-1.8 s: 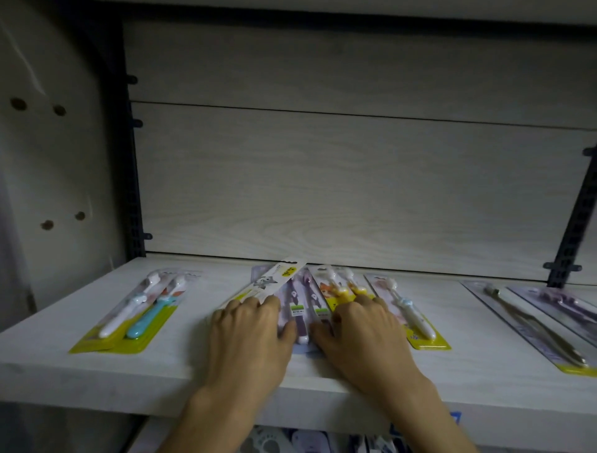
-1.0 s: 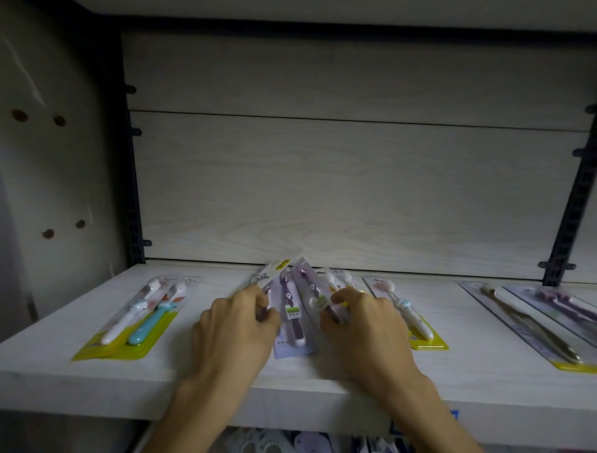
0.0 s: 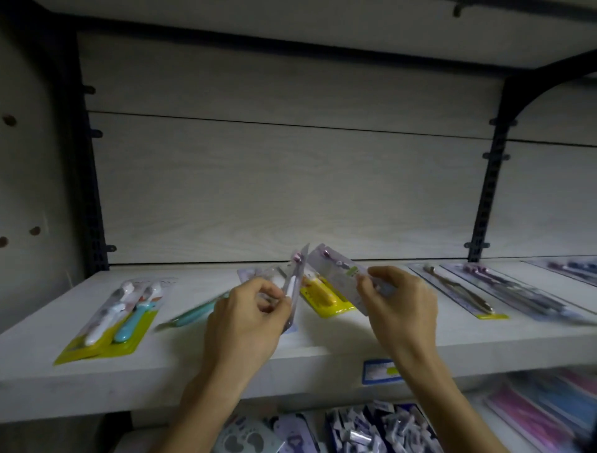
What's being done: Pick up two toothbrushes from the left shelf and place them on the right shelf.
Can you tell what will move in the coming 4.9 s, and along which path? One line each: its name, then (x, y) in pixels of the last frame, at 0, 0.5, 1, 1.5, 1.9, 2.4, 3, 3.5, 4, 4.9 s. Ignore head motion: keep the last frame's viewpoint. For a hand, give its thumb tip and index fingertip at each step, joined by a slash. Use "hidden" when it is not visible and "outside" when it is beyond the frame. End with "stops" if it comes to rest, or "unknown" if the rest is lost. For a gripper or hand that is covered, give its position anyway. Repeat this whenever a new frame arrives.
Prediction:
purple toothbrush pack: (349, 276) (392, 265) (474, 266) outside outside outside (573, 282) (525, 257) (498, 240) (493, 252)
purple toothbrush pack: (294, 285) (347, 261) (514, 278) outside outside outside outside (585, 278) (547, 275) (552, 295)
left hand: (291, 298)/(283, 302) (331, 292)/(322, 291) (463, 301)/(456, 297) outside outside outside outside/(580, 305) (555, 291)/(531, 292) (522, 286)/(516, 280) (501, 280)/(494, 282)
right hand: (365, 272)/(368, 266) (424, 281)/(427, 276) (551, 311)/(556, 305) outside outside outside outside outside (563, 261)/(566, 246) (560, 269)/(559, 253)

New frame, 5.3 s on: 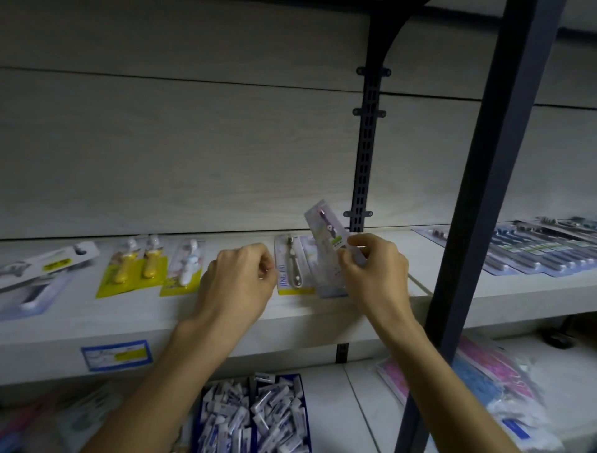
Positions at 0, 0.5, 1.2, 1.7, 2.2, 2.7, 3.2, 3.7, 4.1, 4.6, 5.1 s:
purple toothbrush pack: (333, 238) (319, 249) (323, 254) (312, 254) (321, 252) stops
purple toothbrush pack: (39, 291) (39, 291) (39, 291) (39, 291) (39, 291) (39, 291) (30, 283) (33, 279) (42, 269) (27, 250) (25, 235)
teal children's toothbrush pack: (23, 269) (23, 269) (23, 269) (23, 269) (23, 269) (23, 269) (12, 285) (24, 283) outside outside outside
left hand: (275, 264)/(271, 268) (253, 252)/(251, 254) (249, 255)/(244, 254) (232, 269)/(225, 262) (107, 298)/(94, 295) outside outside outside outside outside outside
right hand: (345, 246)/(346, 234) (318, 248)/(317, 253) (322, 254)/(334, 239) (300, 250)/(311, 229) (197, 251)/(207, 230) (44, 262)/(66, 246) outside/(42, 274) (15, 275)/(33, 285) (34, 270)/(51, 275) (20, 258)/(48, 262) (32, 257)/(46, 268)

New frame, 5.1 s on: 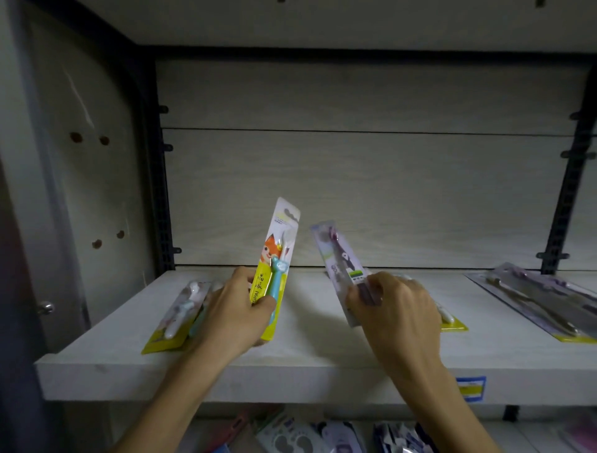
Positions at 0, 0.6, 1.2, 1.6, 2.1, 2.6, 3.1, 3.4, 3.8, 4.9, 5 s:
purple toothbrush pack: (345, 269) (416, 282) (559, 282) outside outside (594, 292) outside outside stops
teal children's toothbrush pack: (274, 269) (335, 277) (436, 275) (474, 284) (477, 288) (477, 297) (471, 303) (467, 306) stops
left hand: (268, 295)/(268, 280) (327, 314)/(333, 299) (449, 315)/(455, 299) (502, 319)/(516, 308) (508, 316)/(508, 302) (526, 313)/(484, 294) (504, 306)/(484, 286) (493, 304)/(473, 286) (452, 306)/(441, 292) (193, 299)/(178, 294) (191, 306)/(172, 312)
right hand: (359, 290)/(371, 300) (431, 305)/(442, 320) outside outside outside outside outside outside (548, 285)/(544, 280) (201, 307)/(218, 303) (196, 309)/(213, 313)

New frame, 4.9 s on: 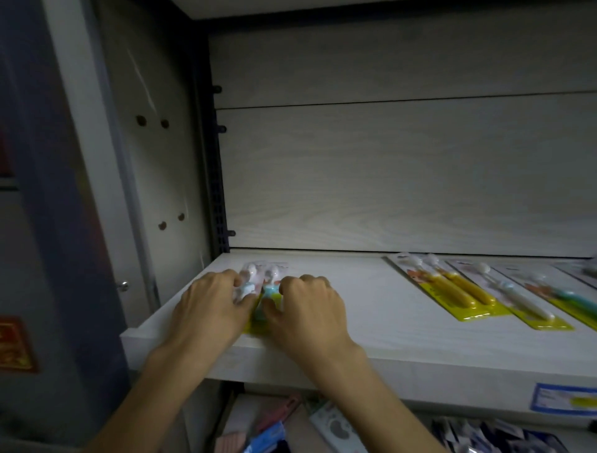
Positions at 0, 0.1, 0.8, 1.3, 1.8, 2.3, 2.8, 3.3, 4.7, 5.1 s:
white children's toothbrush pack: (244, 291) (243, 292) (234, 292) (305, 276) (488, 265) (591, 269) (578, 269) (589, 281) (555, 288) (554, 290)
teal children's toothbrush pack: (269, 293) (266, 294) (286, 291) (380, 276) outside outside outside outside outside outside
left hand: (257, 282)/(241, 276) (254, 288)/(235, 293) (235, 287)/(220, 296) (301, 274)/(291, 280) (463, 273)/(451, 277) (562, 272)/(547, 284) (559, 279)/(549, 289) (572, 278)/(564, 293) (583, 286)/(547, 292) (588, 288)/(548, 297)
right hand: (267, 289)/(281, 286) (262, 291)/(278, 296) (294, 289)/(305, 284) (400, 275)/(417, 292) outside outside outside outside outside outside

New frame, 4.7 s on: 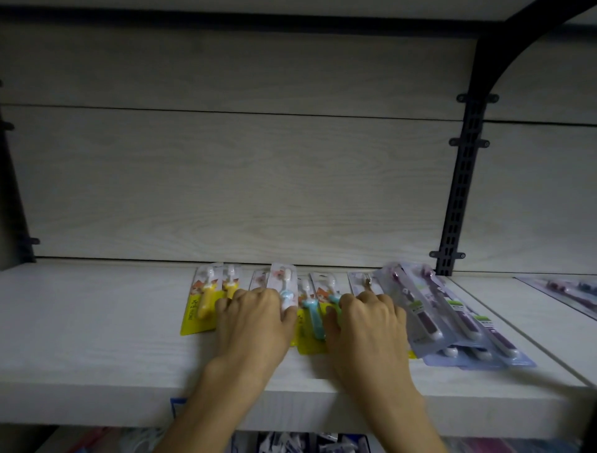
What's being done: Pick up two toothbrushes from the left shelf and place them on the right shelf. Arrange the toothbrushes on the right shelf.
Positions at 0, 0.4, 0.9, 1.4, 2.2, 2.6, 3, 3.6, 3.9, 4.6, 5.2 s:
yellow children's toothbrush pack: (203, 299) (203, 299) (203, 299) (203, 299) (198, 291) (180, 292) (160, 301) (165, 302) stops
yellow children's toothbrush pack: (230, 285) (230, 285) (230, 285) (230, 285) (221, 291) (212, 297) (201, 302) stops
left hand: (296, 297)/(279, 302) (299, 298)/(280, 307) (306, 303)/(291, 320) (275, 291)/(264, 306) (200, 297)/(190, 296) (168, 293)/(158, 288) (144, 303)/(132, 297) (155, 304)/(161, 296) (208, 319)/(215, 310) outside outside
right hand: (334, 335)/(347, 334) (335, 335)/(349, 334) (335, 337)/(348, 336) (326, 316)/(334, 318) (216, 294)/(235, 282) (206, 298)/(225, 292) (187, 307)/(210, 301) (206, 308)/(233, 295) (262, 327)/(287, 307) outside outside

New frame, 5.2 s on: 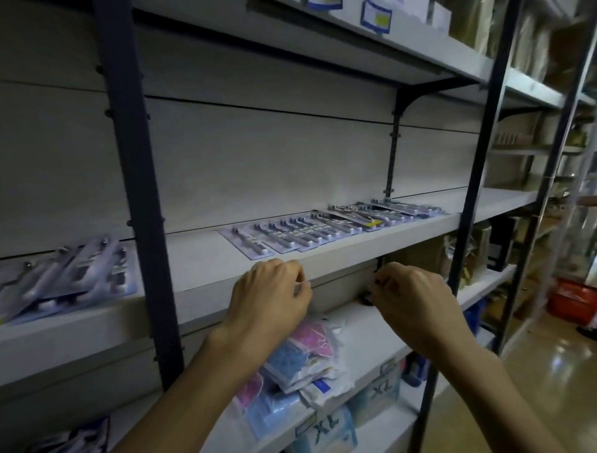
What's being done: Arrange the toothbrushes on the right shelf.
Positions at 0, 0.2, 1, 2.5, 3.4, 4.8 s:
gold toothbrush pack: (354, 217) (354, 217) (366, 212) (364, 185) (97, 234) outside
left hand: (310, 271)/(305, 272) (338, 241)/(334, 243) (347, 215)/(346, 220) (291, 275)/(291, 279) outside outside
right hand: (367, 284)/(371, 273) (389, 252)/(390, 245) (378, 211)/(384, 217) (402, 200)/(399, 204) (157, 279)/(172, 276) outside

